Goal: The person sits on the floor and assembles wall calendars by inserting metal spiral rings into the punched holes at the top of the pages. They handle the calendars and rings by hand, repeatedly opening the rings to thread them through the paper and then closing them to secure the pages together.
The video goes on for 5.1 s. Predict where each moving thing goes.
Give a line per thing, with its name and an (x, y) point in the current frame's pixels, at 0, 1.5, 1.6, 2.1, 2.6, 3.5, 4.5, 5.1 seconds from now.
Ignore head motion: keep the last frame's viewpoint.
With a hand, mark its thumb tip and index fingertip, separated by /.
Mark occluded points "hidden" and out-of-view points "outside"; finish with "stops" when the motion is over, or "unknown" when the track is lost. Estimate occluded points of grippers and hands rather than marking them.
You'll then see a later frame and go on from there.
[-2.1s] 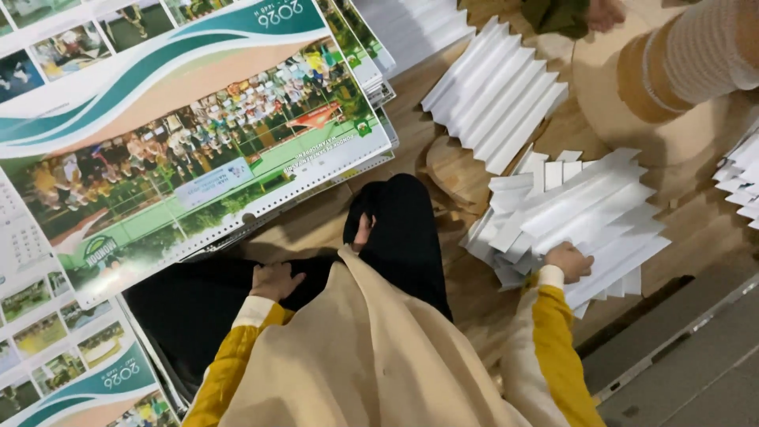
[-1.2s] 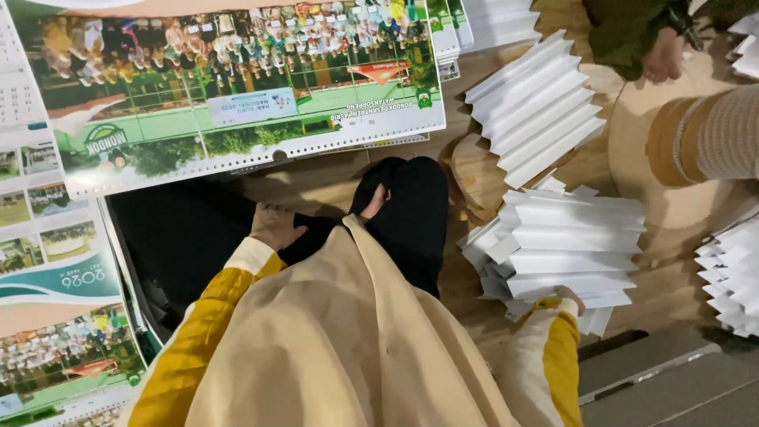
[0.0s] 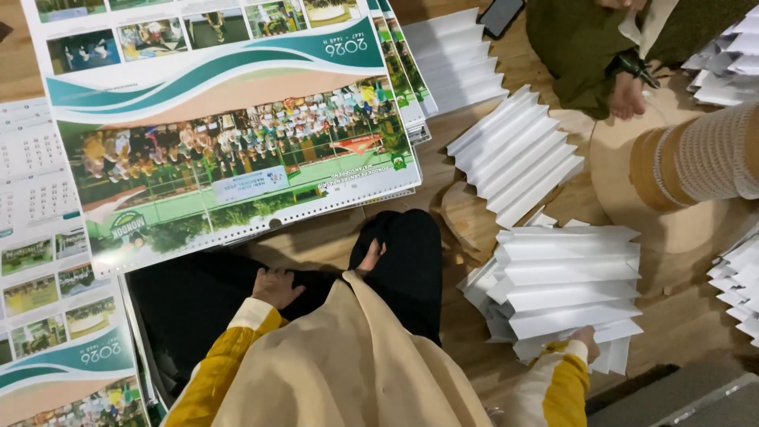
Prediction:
2026 wall calendar: (225, 107) (225, 107) (225, 107) (225, 107) (229, 147) stops
metal spiral binding strip: hidden (361, 226) (364, 224) (358, 204) (359, 203) (361, 205) (364, 210) (360, 203)
left hand: (305, 286)/(291, 278) (325, 239)/(315, 226) (329, 235)/(323, 225) (326, 208)/(300, 220) (325, 211)/(307, 221) (329, 213)/(324, 219) stops
right hand: (588, 331)/(584, 346) (393, 211)/(385, 209) (395, 208)/(388, 206) (393, 183)/(394, 197) (388, 189)/(390, 200) (390, 188)/(400, 198) (407, 205)/(406, 198) (396, 189)/(399, 193)

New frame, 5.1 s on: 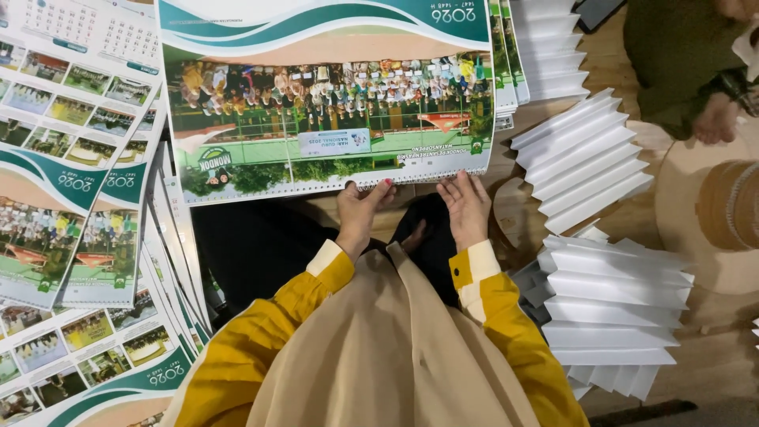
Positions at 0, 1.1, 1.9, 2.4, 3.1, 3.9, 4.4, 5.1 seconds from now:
2026 wall calendar: (328, 93) (331, 95) (331, 94) (334, 94) (330, 97) (327, 95) (327, 98) (351, 102)
metal spiral binding strip: (422, 178) (423, 179) (426, 182) (428, 182) (420, 181) (419, 178) (422, 180) (450, 180)
left hand: (388, 180)/(378, 189) (390, 177)/(372, 189) (389, 185)/(369, 196) (376, 180)/(372, 190) (374, 179)/(373, 195) (378, 180)/(372, 193) (378, 179)/(372, 193) (334, 184)/(327, 186)
right hand: (461, 171)/(462, 175) (456, 167)/(465, 179) (453, 171)/(453, 180) (462, 176)/(459, 186) (456, 168)/(453, 181) (479, 165)/(474, 168) (478, 169)/(477, 172) (504, 162)/(505, 169)

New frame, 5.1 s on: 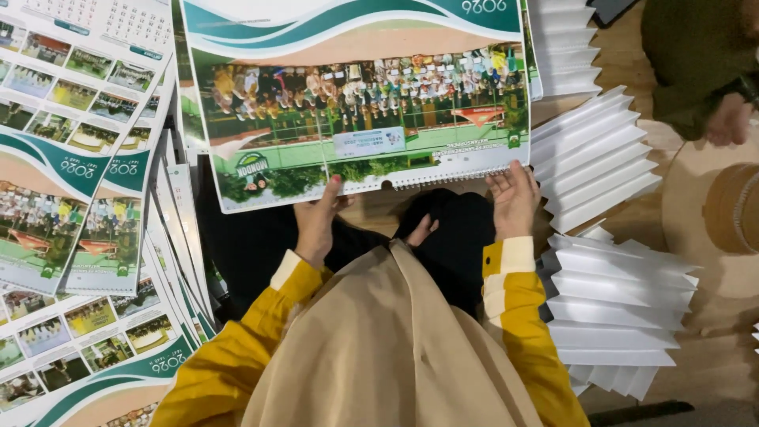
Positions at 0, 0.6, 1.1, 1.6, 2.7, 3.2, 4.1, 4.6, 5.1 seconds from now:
2026 wall calendar: (359, 95) (391, 81) (390, 88) (382, 78) (391, 95) (382, 85) stops
metal spiral binding strip: (458, 178) (483, 158) stops
white accordion-folded paper sheet: (619, 300) (619, 300) (619, 300) (619, 300) (619, 300) (615, 298) (729, 218) (533, 165) (533, 165)
left hand: (342, 179)/(334, 181) (348, 161)/(347, 163) (262, 187)/(234, 162) (255, 185)/(232, 165) (246, 183)/(228, 162) (275, 179)/(280, 185) (294, 190)/(295, 184) (305, 196)/(304, 188) (318, 206)/(319, 196)
right hand: (514, 161)/(515, 168) (503, 148)/(500, 157) (403, 178)/(400, 173) (392, 166)/(396, 166) (550, 199)/(542, 194) (590, 331)/(601, 347) outside/(749, 289) (623, 263)/(620, 264) (570, 301)/(585, 311)

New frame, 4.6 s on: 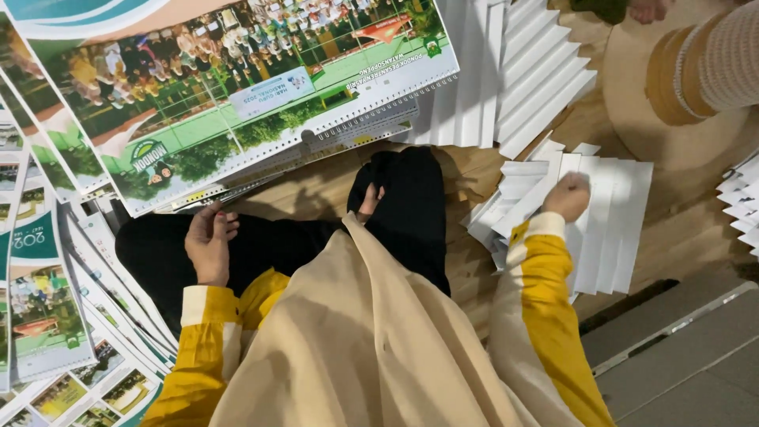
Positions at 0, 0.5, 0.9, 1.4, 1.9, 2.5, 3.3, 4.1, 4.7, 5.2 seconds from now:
2026 wall calendar: (237, 77) (237, 77) (237, 77) (237, 77) (237, 77) (237, 77) (237, 77) (209, 56) (213, 49) (221, 48)
metal spiral binding strip: hidden hidden hidden (384, 171) (270, 193) (207, 190) (235, 205) (205, 190) stops
left hand: (219, 213)/(217, 204) (238, 218)/(238, 207) (241, 217)/(242, 206) (316, 235)/(306, 197) (236, 216)/(234, 208) (161, 211)/(171, 213) (207, 224)/(204, 202) (140, 213)/(142, 205) (144, 202)/(159, 209) (151, 198)/(163, 206)
right hand: (572, 175)/(571, 176) (535, 226)/(552, 231) (544, 226)/(548, 227) (392, 156)/(392, 147) (282, 179)/(273, 173) (240, 169)/(240, 175) (269, 218)/(269, 196) (243, 172)/(242, 177) (231, 167)/(245, 180) (234, 166)/(250, 179)

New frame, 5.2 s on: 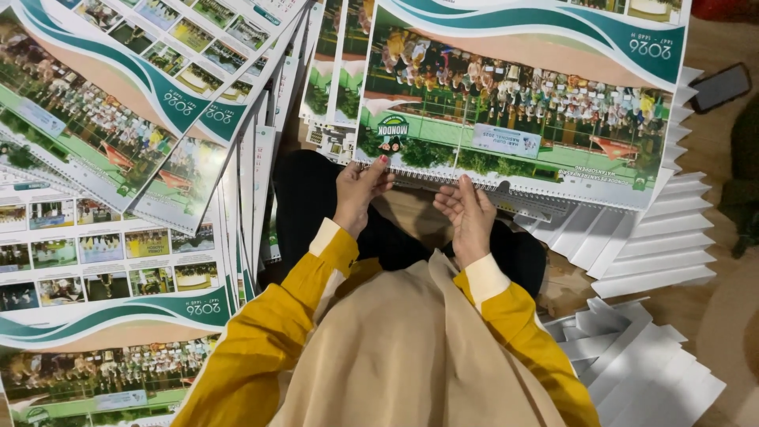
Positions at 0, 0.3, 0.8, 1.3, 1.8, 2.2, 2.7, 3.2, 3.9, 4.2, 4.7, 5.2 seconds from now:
left hand: (383, 158)/(378, 166) (383, 158)/(377, 163) (379, 161)/(373, 161) (375, 162)/(371, 165) (376, 166)/(371, 167) (377, 165)/(372, 162) (368, 167)/(371, 167) (360, 159)/(360, 149) (378, 182)/(365, 152) (378, 175)/(371, 158) (379, 174)/(375, 166) (376, 171)/(375, 167)
right hand: (465, 176)/(462, 191) (464, 175)/(462, 192) (460, 177)/(457, 192) (447, 176)/(454, 190) (448, 180)/(455, 193) (449, 177)/(454, 190) (446, 177)/(456, 190) (457, 180)/(467, 195) stops

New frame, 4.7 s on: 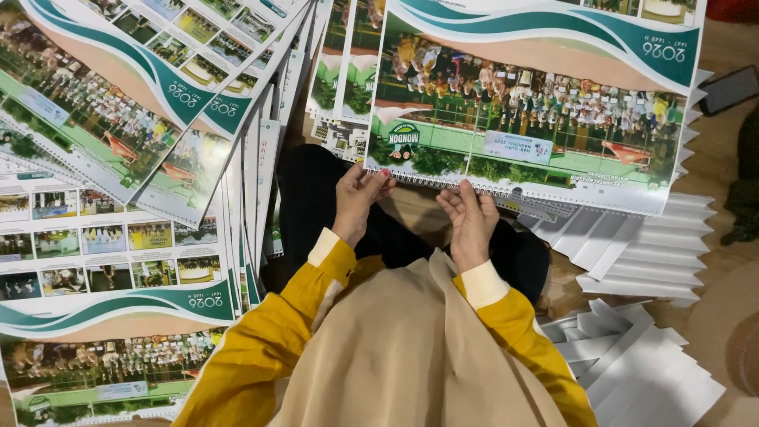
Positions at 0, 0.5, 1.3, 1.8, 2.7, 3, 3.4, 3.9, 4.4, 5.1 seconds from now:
metal spiral binding strip: (436, 184) (433, 183) (434, 185) (438, 193) (444, 190) (444, 193) (443, 188) (442, 188) (451, 189) (449, 187)
left hand: (385, 173)/(382, 165) (384, 170)/(382, 166) (382, 169)/(378, 167) (386, 179)/(380, 179) (391, 173)/(385, 176) (391, 176)/(386, 177) (390, 174)/(385, 173) (390, 171)/(382, 177) (404, 172)/(398, 173) (400, 169)/(394, 171)

